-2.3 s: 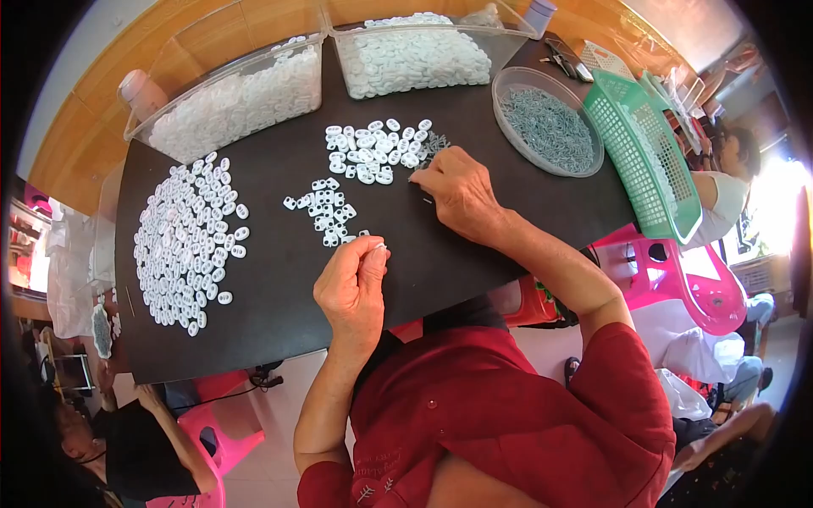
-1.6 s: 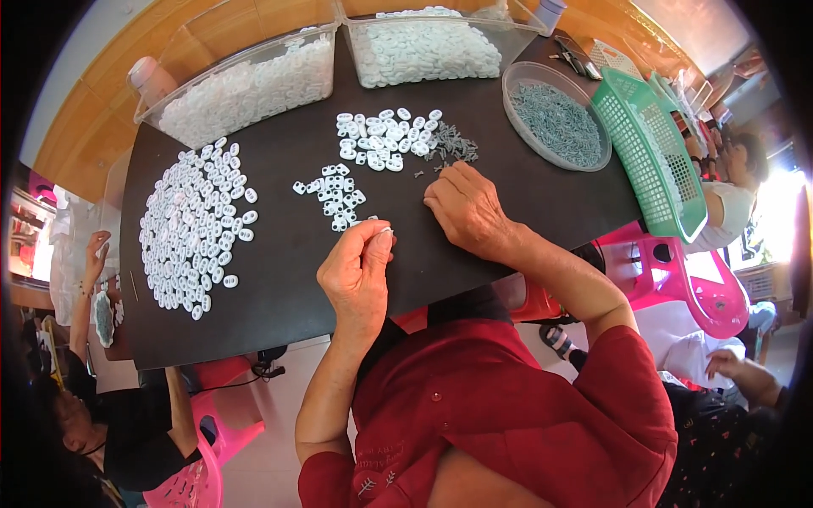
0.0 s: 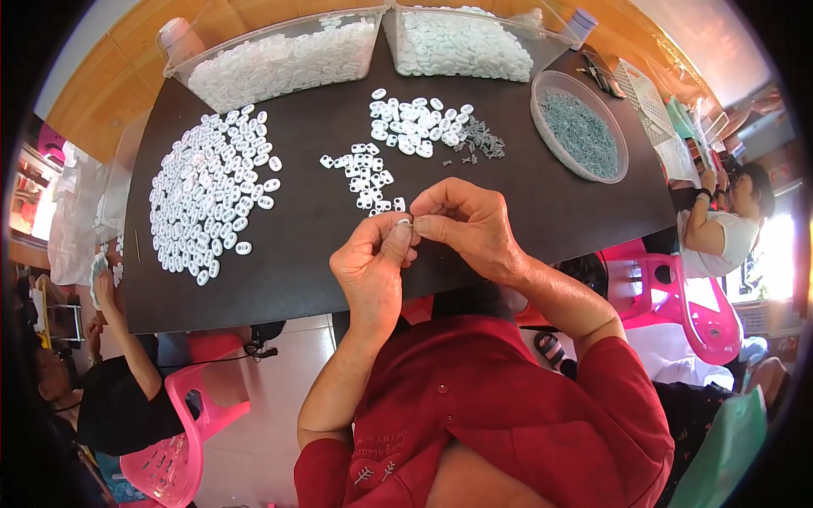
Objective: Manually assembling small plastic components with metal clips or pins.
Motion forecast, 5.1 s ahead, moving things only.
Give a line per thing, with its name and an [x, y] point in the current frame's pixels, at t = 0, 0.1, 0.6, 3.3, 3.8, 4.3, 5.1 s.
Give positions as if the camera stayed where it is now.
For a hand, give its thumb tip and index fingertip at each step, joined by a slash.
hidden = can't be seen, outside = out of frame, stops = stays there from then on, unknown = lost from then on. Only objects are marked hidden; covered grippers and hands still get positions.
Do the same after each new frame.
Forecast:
white oval plastic shell: hidden hidden hidden [424, 158] [414, 198] [406, 209] [405, 210]
left hand: [408, 224]/[411, 221] [402, 222]/[406, 216] [405, 224]/[410, 218] [402, 225]/[403, 214] [395, 223]/[394, 207] stops
right hand: [420, 223]/[417, 214] [420, 221]/[416, 213] [420, 221]/[423, 220] [430, 161]/[427, 154] [421, 198]/[411, 190] [417, 206]/[404, 198] [417, 210]/[405, 200]

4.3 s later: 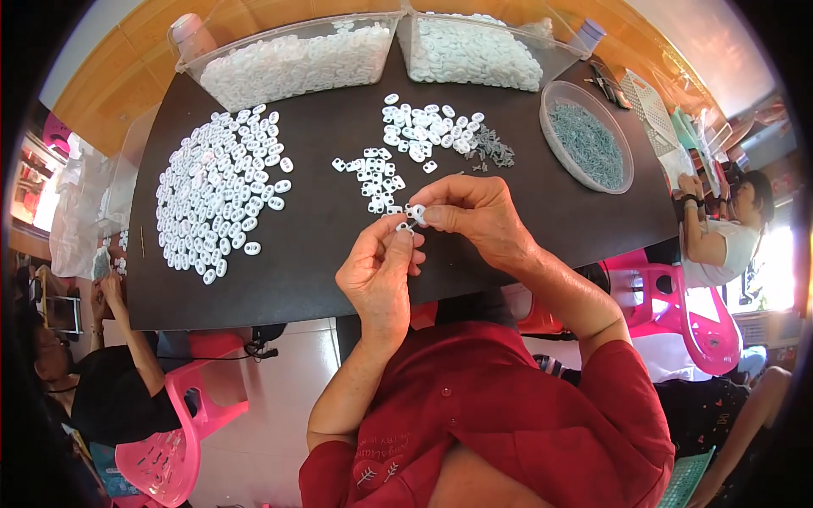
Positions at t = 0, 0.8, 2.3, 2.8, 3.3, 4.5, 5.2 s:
white oval plastic shell: [418, 215] [417, 215] [415, 222] [416, 224] [413, 235] [416, 246] [428, 235]
left hand: [404, 232]/[404, 216] [408, 232]/[408, 217] [411, 229]/[407, 207] [400, 222]/[402, 211] [400, 236]/[401, 216] [401, 254]/[405, 236] [413, 245]/[416, 221]
right hand: [429, 213]/[417, 204] [429, 217]/[417, 206] [429, 232]/[417, 214] [423, 239]/[420, 213] [419, 251]/[420, 223] [412, 254]/[423, 230] [437, 234]/[440, 216]

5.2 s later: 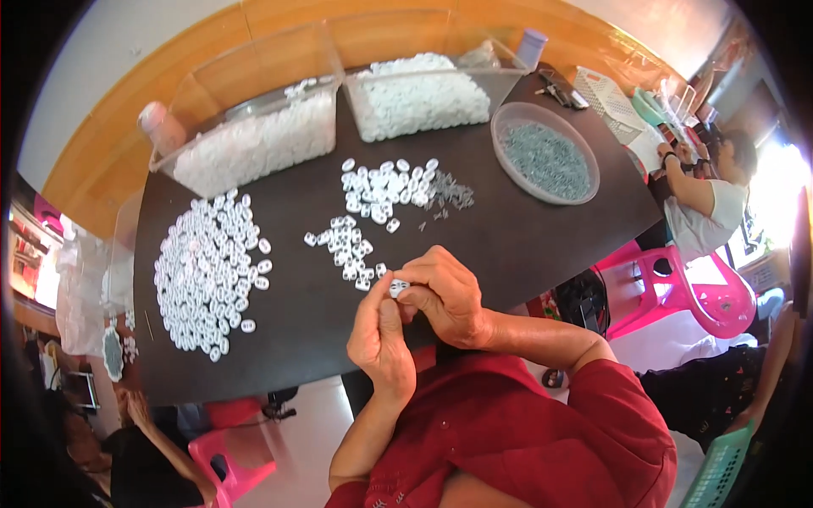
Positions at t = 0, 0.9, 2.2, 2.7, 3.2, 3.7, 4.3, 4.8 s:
white two-hole plastic insert: [393, 225] [392, 205] hidden hidden hidden [393, 259] [377, 274] [381, 278]
small grey clip: hidden hidden hidden hidden hidden [396, 254] [391, 269] [393, 276]
left hand: [386, 299]/[386, 277] [391, 228]/[395, 224] [407, 227]/[405, 220] [398, 220]/[398, 228] [403, 226]/[404, 236] [396, 260]/[389, 243] [382, 271]/[386, 266] [384, 277]/[388, 271]
right hand: [407, 285]/[404, 270] [438, 136]/[435, 129] [423, 222]/[427, 227] [418, 222]/[417, 215] [417, 240]/[415, 228] [407, 257]/[405, 251] [403, 267]/[401, 262] [404, 275]/[400, 269]

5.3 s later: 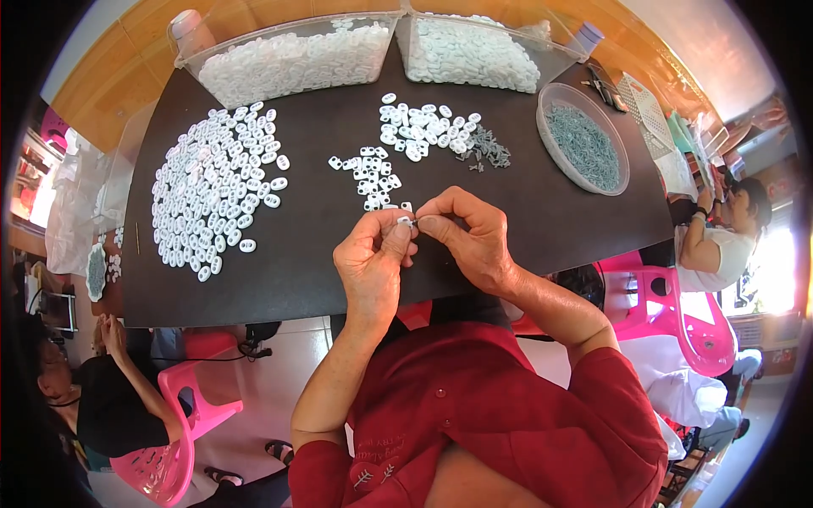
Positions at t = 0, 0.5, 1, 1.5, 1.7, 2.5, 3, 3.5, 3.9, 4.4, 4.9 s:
white oval plastic shell: hidden hidden hidden hidden hidden hidden [411, 153] [411, 159] [420, 182] [424, 185] [425, 201]
right hand: [426, 221]/[424, 218] [426, 220]/[423, 219] [424, 222]/[423, 220] [421, 228]/[425, 225] [421, 226]/[421, 223] [418, 224]/[421, 226] [414, 159]/[423, 153] [420, 160]/[429, 162] [436, 184]/[431, 179] [433, 182]/[422, 178] [433, 203]/[431, 197]

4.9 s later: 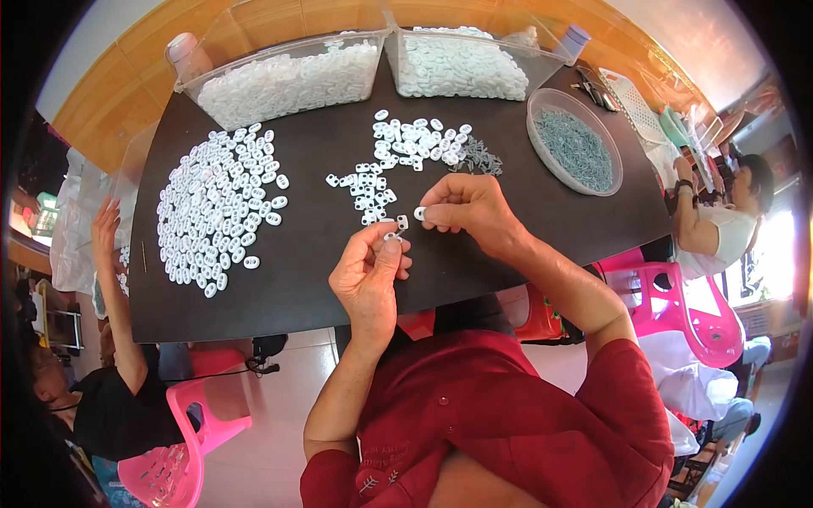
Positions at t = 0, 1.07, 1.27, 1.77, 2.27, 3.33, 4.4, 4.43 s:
white oval plastic shell: [420, 213] [403, 224] [400, 231] [401, 232] [405, 235] stops
right hand: [428, 215]/[426, 209] [415, 224]/[413, 221] [415, 228]/[411, 227] [413, 241]/[407, 226] [417, 247]/[414, 226] [418, 253]/[415, 229] [411, 251]/[411, 229] [410, 251]/[411, 229]

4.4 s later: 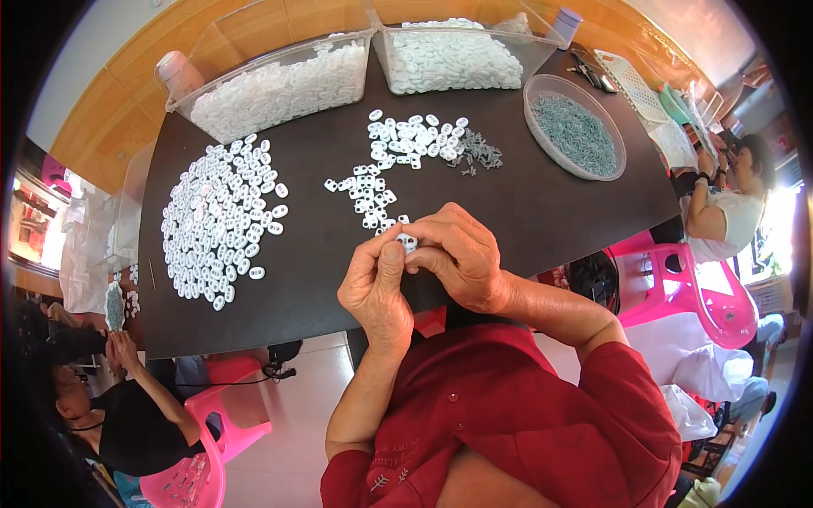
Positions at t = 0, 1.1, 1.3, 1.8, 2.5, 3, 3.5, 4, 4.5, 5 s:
white oval plastic shell: [406, 241] [409, 252] [405, 252] [459, 119] hidden hidden hidden hidden hidden hidden
left hand: [394, 244]/[397, 230] [394, 259]/[399, 242] [391, 262]/[398, 244] [397, 234]/[388, 209] [382, 174]/[381, 166] [398, 185]/[402, 176] [409, 207]/[407, 206] [413, 202]/[414, 202] [430, 198]/[431, 186] [427, 188]/[431, 193]
right hand: [413, 252]/[411, 230] [412, 251]/[415, 237] [410, 252]/[412, 240] [462, 137]/[462, 130] [472, 78]/[471, 69] [482, 164]/[480, 158] [475, 173]/[472, 173] [451, 176]/[451, 166] [444, 189]/[438, 177] [447, 189]/[449, 172]

